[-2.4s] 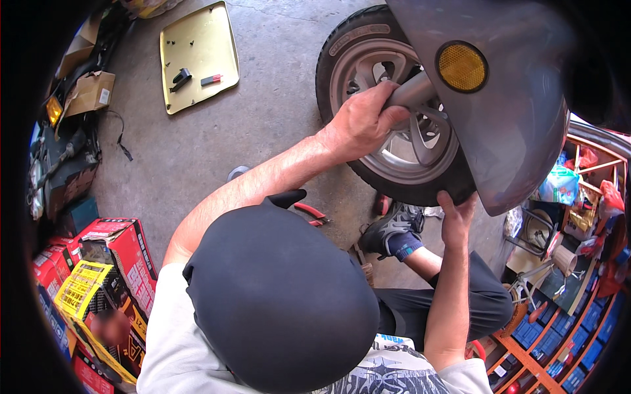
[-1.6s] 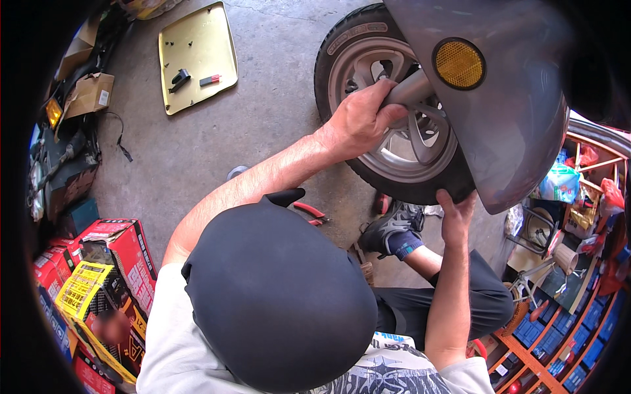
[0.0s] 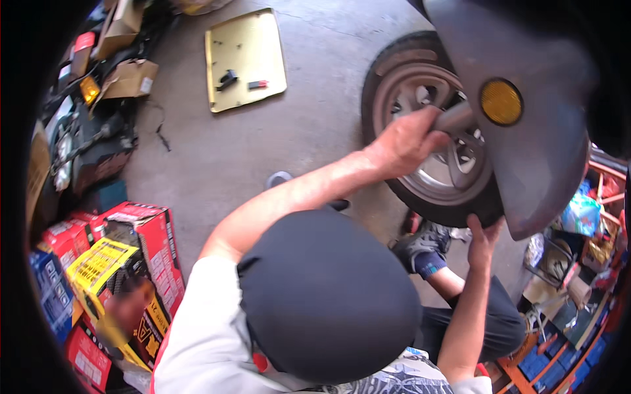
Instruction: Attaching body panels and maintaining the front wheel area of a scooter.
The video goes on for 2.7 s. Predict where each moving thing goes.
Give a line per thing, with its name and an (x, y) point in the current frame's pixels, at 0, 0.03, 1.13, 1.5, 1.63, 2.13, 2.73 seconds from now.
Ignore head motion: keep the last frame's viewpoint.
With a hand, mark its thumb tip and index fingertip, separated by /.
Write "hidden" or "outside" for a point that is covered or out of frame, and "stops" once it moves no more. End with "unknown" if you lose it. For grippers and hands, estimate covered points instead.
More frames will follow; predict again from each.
scooter front wheel with black tire: (438, 131) (436, 130) (431, 130) (431, 139) (433, 143) (450, 140) (450, 144)
left hand: (434, 133)/(431, 118) (437, 135)/(434, 119) (444, 136)/(435, 125) (450, 142)/(440, 128) (453, 145)/(440, 128) (468, 145)/(454, 120) (465, 146)/(454, 118)
right hand: (465, 214)/(487, 191) (467, 215)/(489, 192) (465, 216)/(491, 199) (475, 227)/(491, 215) (483, 230)/(496, 220) (473, 228)/(485, 221) (398, 253)/(394, 254)

